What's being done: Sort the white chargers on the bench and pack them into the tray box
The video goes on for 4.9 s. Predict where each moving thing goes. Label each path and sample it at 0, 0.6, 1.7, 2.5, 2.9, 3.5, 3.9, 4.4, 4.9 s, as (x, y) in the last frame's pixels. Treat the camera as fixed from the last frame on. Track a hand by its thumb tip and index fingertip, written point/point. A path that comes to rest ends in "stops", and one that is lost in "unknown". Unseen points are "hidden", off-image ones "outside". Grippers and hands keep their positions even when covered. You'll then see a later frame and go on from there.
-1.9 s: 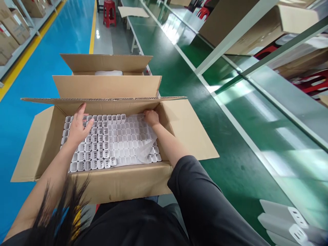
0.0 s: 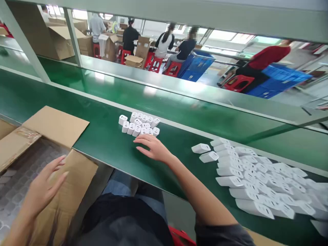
white charger: (126, 126) (126, 126) (126, 126) (126, 126) (126, 126) (126, 126) (125, 128) (124, 130) (117, 132)
white charger: (131, 128) (131, 128) (131, 128) (131, 128) (131, 128) (131, 128) (131, 129) (128, 135) (121, 138)
white charger: hidden hidden (146, 138) (146, 141) (139, 155) (132, 151) stops
white charger: hidden hidden (150, 144) (148, 148) (146, 151) (140, 152) stops
white charger: hidden hidden (154, 150) (149, 156) stops
white charger: hidden hidden (139, 130) (139, 130) (139, 130) (139, 130) (141, 134) (156, 152) (156, 153)
left hand: (77, 165)/(75, 149) (143, 138)/(147, 125) (150, 152)/(154, 145) (148, 157)/(152, 150) (138, 158)/(150, 145) (136, 148)/(139, 132) (130, 132)/(133, 126) (131, 138)/(128, 125) (120, 138)/(127, 129)
right hand: (138, 147)/(133, 143) (154, 137)/(159, 123) (146, 155)/(150, 137) (147, 162)/(148, 136) (150, 164)/(155, 140) (154, 145)/(150, 135) (143, 135)/(139, 131) (159, 157)/(153, 151) (158, 158)/(151, 150)

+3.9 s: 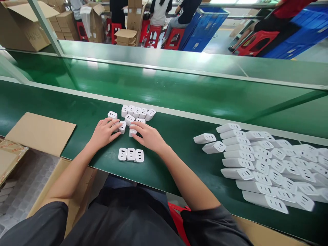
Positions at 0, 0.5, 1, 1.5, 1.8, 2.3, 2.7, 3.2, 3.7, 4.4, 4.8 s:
white charger: (112, 115) (112, 115) (112, 115) (112, 115) (112, 115) (112, 115) (112, 116) (97, 137) (101, 141) stops
white charger: (114, 126) (113, 130) (106, 133) (104, 132) (101, 137) (107, 147) (107, 147) (107, 147) (106, 146) (109, 144) (109, 144)
white charger: (122, 126) (118, 135) (110, 140) (113, 149) stops
white charger: (133, 131) (148, 152) (148, 153) stops
white charger: (129, 120) (129, 120) (129, 120) (129, 120) (129, 120) (129, 120) (129, 121) (160, 150) (156, 155) (159, 157) (159, 157)
white charger: (140, 122) (140, 122) (140, 122) (140, 122) (140, 122) (139, 123) (128, 129) (165, 150) (165, 157) (166, 162) (167, 162)
left hand: (120, 131)/(122, 124) (121, 139)/(116, 124) (107, 141)/(115, 130) (104, 138)/(110, 129) (103, 140)/(107, 132) (109, 151)/(114, 137) (112, 121)/(115, 111) (94, 138)/(100, 137) (107, 155)/(109, 131) (112, 154)/(113, 132) (111, 157)/(108, 130)
right hand: (134, 133)/(129, 130) (151, 159)/(145, 152) (151, 159)/(143, 150) (150, 162)/(143, 149) (149, 162)/(143, 149) (142, 127)/(137, 119) (129, 131)/(125, 126) (155, 148)/(157, 145) (160, 164)/(156, 148) (154, 170)/(154, 146) (156, 168)/(157, 146)

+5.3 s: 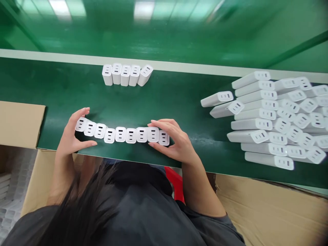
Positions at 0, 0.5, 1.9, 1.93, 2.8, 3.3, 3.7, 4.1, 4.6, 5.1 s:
white charger: (81, 124) (80, 126) (97, 135) (97, 134) (99, 135) (99, 135) (99, 136) (99, 135) (91, 130) (148, 122)
white charger: (110, 135) (110, 135) (110, 135) (110, 135) (129, 142) stops
white charger: (120, 134) (120, 134) (120, 134) (120, 134) (138, 142) (139, 143) (138, 143) (139, 143) (140, 139) (140, 139)
white charger: (142, 135) (142, 135) (157, 141) (156, 142) hidden hidden hidden hidden hidden hidden
white charger: (153, 135) (172, 141) stops
white charger: (163, 138) (188, 116) stops
left hand: (98, 143)/(86, 109) (100, 144)/(87, 110) (108, 150)/(92, 116) (107, 150)/(92, 116) (106, 144)/(101, 119) (106, 144)/(102, 120) (106, 144)/(103, 121) (106, 145)/(103, 122) (96, 139)/(86, 117) (148, 135)/(169, 92)
right hand: (151, 141)/(150, 122) (184, 118)/(197, 105) (145, 148)/(143, 127) (143, 149)/(140, 128) (124, 148)/(123, 131) (125, 146)/(122, 131) (125, 146)/(123, 131) (125, 146)/(124, 131) (123, 150)/(124, 125) (148, 132)/(150, 103)

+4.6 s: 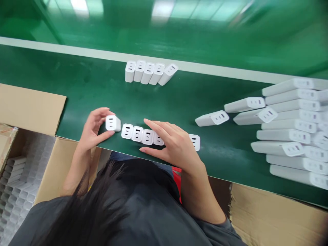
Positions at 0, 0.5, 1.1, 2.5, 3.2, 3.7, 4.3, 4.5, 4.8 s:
white charger: (112, 123) (183, 116) (233, 128) (230, 122) stops
white charger: (137, 134) (137, 134) (137, 134) (138, 134) (138, 134) (135, 136) stops
left hand: (115, 132)/(108, 109) (178, 131)/(223, 85) (133, 143)/(139, 118) (137, 141)/(140, 123) (138, 143)/(141, 126) (136, 140)/(150, 130) (150, 146)/(149, 131) stops
right hand: (141, 146)/(144, 121) (177, 129)/(185, 98) (227, 131)/(258, 117) (172, 144)/(176, 128) stops

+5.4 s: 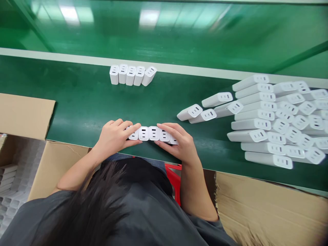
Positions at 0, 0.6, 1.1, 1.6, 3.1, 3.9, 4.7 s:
white charger: hidden (85, 122) (22, 171) hidden hidden hidden hidden
white charger: (107, 136) (91, 135) (33, 179) hidden hidden hidden hidden
white charger: (133, 135) (94, 145) (39, 187) hidden hidden hidden hidden
white charger: (144, 133) (97, 155) (43, 195) hidden hidden hidden hidden
white charger: (154, 133) hidden hidden hidden (145, 139) (126, 126) (12, 179)
white charger: (165, 135) hidden hidden hidden (157, 141) (127, 142) (17, 178)
white charger: (174, 139) (167, 145) (167, 145) (167, 145) (167, 145) (127, 158) (20, 176)
left hand: (141, 141)/(139, 126) (68, 124)/(95, 129) (12, 179)/(43, 161) outside unknown
right hand: (156, 139)/(156, 125) (119, 155)/(108, 138) (44, 180)/(14, 184) (27, 188)/(8, 194) (176, 127)/(163, 114) (149, 153)/(145, 140) (24, 171)/(18, 178)

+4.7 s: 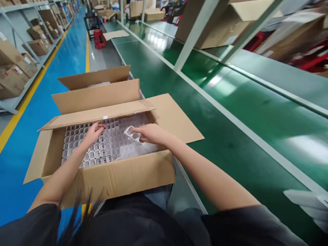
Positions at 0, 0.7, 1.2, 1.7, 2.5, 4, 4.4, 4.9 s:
white charger: (130, 131) (114, 151) (115, 158) (115, 159) (120, 158) hidden hidden hidden
white charger: (136, 136) (120, 150) (120, 155) (119, 158) (125, 157) hidden hidden hidden
white charger: (142, 140) hidden hidden (124, 157) hidden hidden hidden hidden
left hand: (105, 127)/(104, 125) (102, 128)/(99, 121) (103, 128)/(99, 127) (103, 128)/(100, 128) (120, 159)/(124, 152) (190, 159)/(205, 154) outside outside
right hand: (142, 138)/(132, 135) (123, 147)/(116, 152) (122, 151)/(116, 157) (124, 152)/(116, 157) (148, 157)/(140, 161) outside outside outside

